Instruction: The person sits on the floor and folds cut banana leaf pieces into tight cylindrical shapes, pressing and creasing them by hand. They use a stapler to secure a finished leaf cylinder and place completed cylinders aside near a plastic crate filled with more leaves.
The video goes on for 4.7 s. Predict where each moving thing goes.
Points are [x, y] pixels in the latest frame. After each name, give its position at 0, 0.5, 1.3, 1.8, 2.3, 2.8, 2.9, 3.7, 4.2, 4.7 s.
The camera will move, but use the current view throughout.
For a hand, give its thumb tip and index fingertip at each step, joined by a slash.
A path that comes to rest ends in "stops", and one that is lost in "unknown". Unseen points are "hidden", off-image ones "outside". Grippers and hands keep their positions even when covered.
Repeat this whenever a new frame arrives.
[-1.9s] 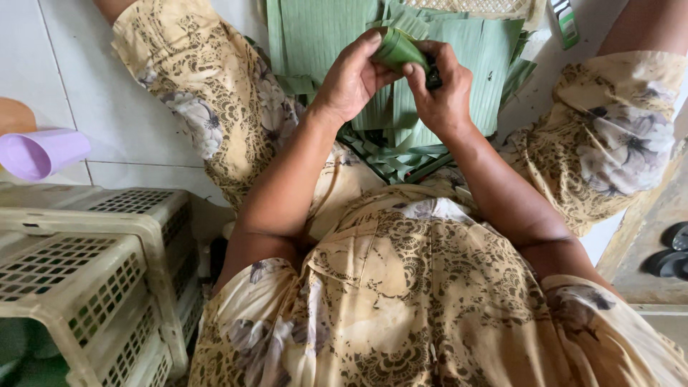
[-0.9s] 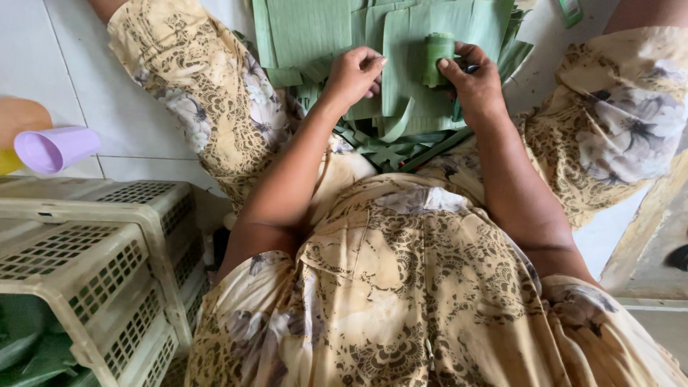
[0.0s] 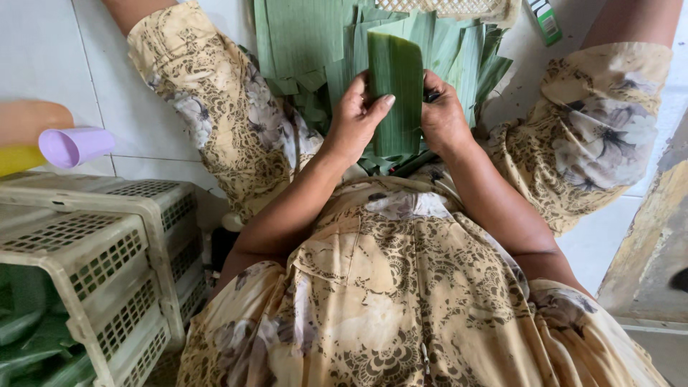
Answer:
banana leaf wrapper: [396, 88] [369, 94] [389, 104] [390, 148] [385, 161] [390, 159] [390, 163] [387, 154] [356, 172] [355, 180]
green and metal stapler: [431, 97] [421, 125] [427, 129] [434, 134] [440, 133] [444, 135] [444, 138] [448, 139] [423, 146] [411, 152]
left hand: [391, 99]/[387, 75] [388, 102]/[386, 90] [396, 114]/[389, 95] [403, 125]/[395, 107] [396, 125]/[399, 117] [392, 119]/[401, 115] [396, 121]/[404, 119] [398, 109]/[412, 122] [396, 121]/[391, 126] [401, 134]/[395, 134]
right hand: [401, 98]/[401, 84] [410, 116]/[404, 95] [406, 124]/[411, 103] [406, 116]/[410, 115] [416, 123]/[418, 118] [418, 129]/[421, 124] [419, 132]/[420, 125] [434, 118]/[433, 119] [402, 159]/[414, 117] [396, 162]/[414, 138]

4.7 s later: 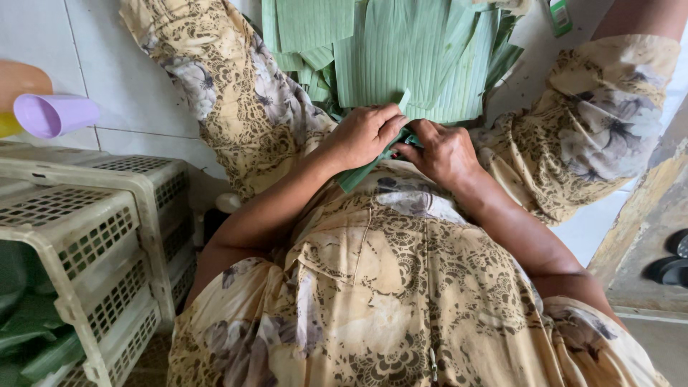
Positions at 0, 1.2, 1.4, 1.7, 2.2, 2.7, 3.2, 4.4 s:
banana leaf wrapper: [369, 161] [402, 121] [405, 148] [394, 164] [394, 173] [394, 165] [397, 168] [376, 153]
green and metal stapler: [411, 140] [442, 148] [446, 148] [434, 156] [426, 158] [427, 154] [432, 142] [404, 139]
left hand: [403, 120]/[396, 120] [410, 121]/[406, 76] [409, 137]/[411, 110] [395, 136]/[402, 128] [399, 144]/[396, 133] [397, 157]/[383, 131] [401, 139]/[392, 138] [392, 122]/[389, 120]
right hand: [395, 149]/[414, 125] [419, 139]/[426, 129] [424, 131]/[429, 120] [415, 136]/[415, 130] [404, 152]/[409, 142] [407, 153]/[410, 141] [410, 135]/[413, 134] [389, 152]/[403, 122]

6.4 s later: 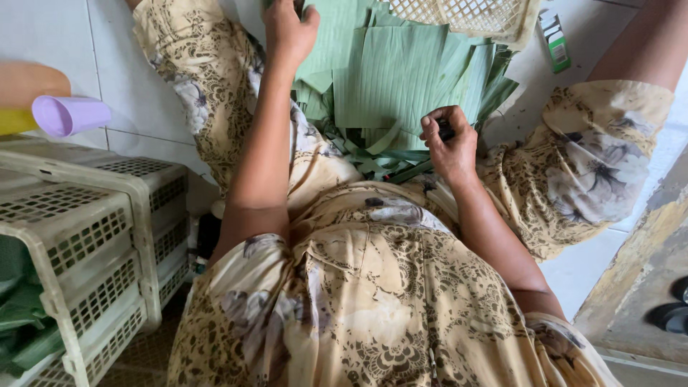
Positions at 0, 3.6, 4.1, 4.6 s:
small rolled banana leaf strip: hidden [374, 76] [389, 98] [381, 75]
green and metal stapler: [444, 130] hidden [421, 110] hidden

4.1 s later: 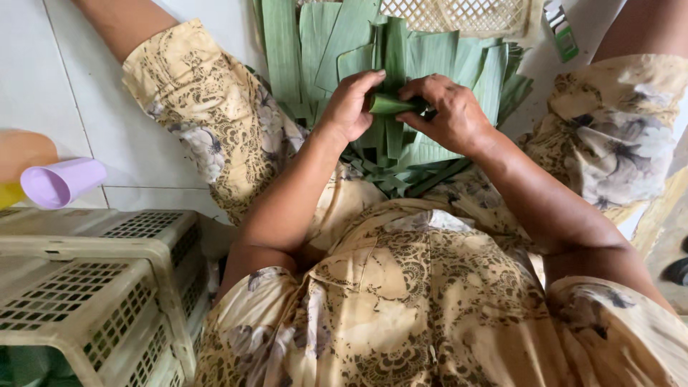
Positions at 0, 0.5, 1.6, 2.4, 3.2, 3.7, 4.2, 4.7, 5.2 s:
small rolled banana leaf strip: [390, 103] [379, 81] [390, 95] [393, 99] [392, 93] [392, 85] [391, 85] [389, 89] hidden
banana leaf wrapper: [430, 59] [430, 59] [430, 59] [430, 59] [386, 95] [393, 82] [395, 80] [421, 87] [405, 92]
green and metal stapler: [427, 112] hidden [425, 116] [428, 120] [422, 113] [424, 111] [421, 113] [419, 94] [418, 103]
left hand: [380, 68]/[387, 73] [372, 71]/[381, 62] [363, 83]/[379, 74] [350, 69]/[337, 68] [360, 99]/[343, 99] [348, 78]/[339, 88] [337, 80]/[338, 85] [356, 90]/[361, 90] [376, 106]/[366, 93]
right hand: [401, 118]/[406, 92] [399, 118]/[396, 107] [398, 110]/[406, 85] [397, 101]/[400, 90] [397, 93]/[400, 87] [401, 89]/[404, 75] [401, 89]/[403, 68] [394, 94]/[403, 71] [400, 96]/[400, 91]

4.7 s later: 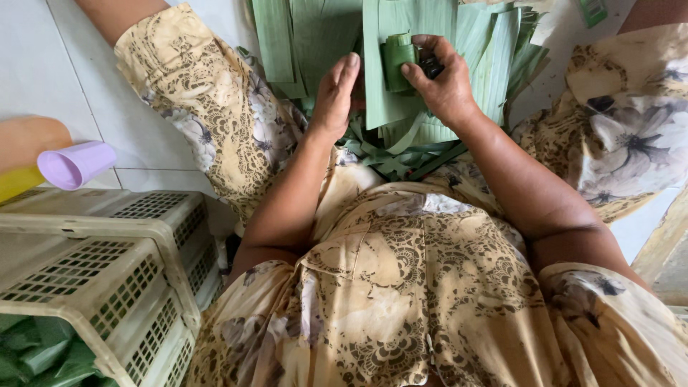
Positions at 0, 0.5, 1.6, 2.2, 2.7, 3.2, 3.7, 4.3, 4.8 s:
banana leaf wrapper: [403, 65] [394, 67] [403, 84] [379, 74] [385, 78] [398, 89] [415, 150] [412, 170] [420, 165]
green and metal stapler: [431, 67] [430, 77] [438, 76] [424, 99] [413, 99] [437, 103] [448, 136] [453, 137] [462, 131]
left hand: [362, 64]/[369, 64] [385, 81]/[374, 68] [388, 89]/[388, 75] [389, 88]/[385, 74] [399, 96]/[383, 51] [395, 96]/[390, 70] [411, 115]/[409, 105] [407, 123]/[415, 114] [408, 117]/[412, 115]
right hand: [404, 67]/[415, 41] [410, 70]/[410, 64] [405, 84]/[405, 71] [414, 92]/[403, 68] [387, 107]/[400, 66] [415, 104]/[418, 81] [422, 115]/[423, 106] [426, 127]/[427, 113] [433, 128]/[433, 121]

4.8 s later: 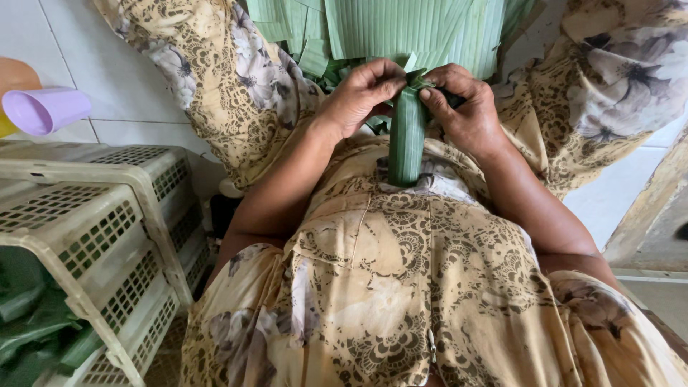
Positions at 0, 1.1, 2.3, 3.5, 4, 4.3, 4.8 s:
banana leaf wrapper: [406, 131] [371, 131] [377, 103] [336, 2] stops
green and metal stapler: [450, 99] [422, 113] [430, 82] [373, 119] [359, 75] [338, 76] [342, 77]
left hand: [397, 84]/[402, 82] [389, 83]/[390, 92] [376, 64]/[389, 60] [376, 119]/[368, 110] [347, 46]/[364, 43] [330, 48]/[345, 44] [337, 49]/[349, 46]
right hand: [422, 95]/[422, 87] [405, 122]/[417, 80] [408, 80]/[410, 60] [368, 114]/[370, 85] [411, 108]/[400, 97] unknown

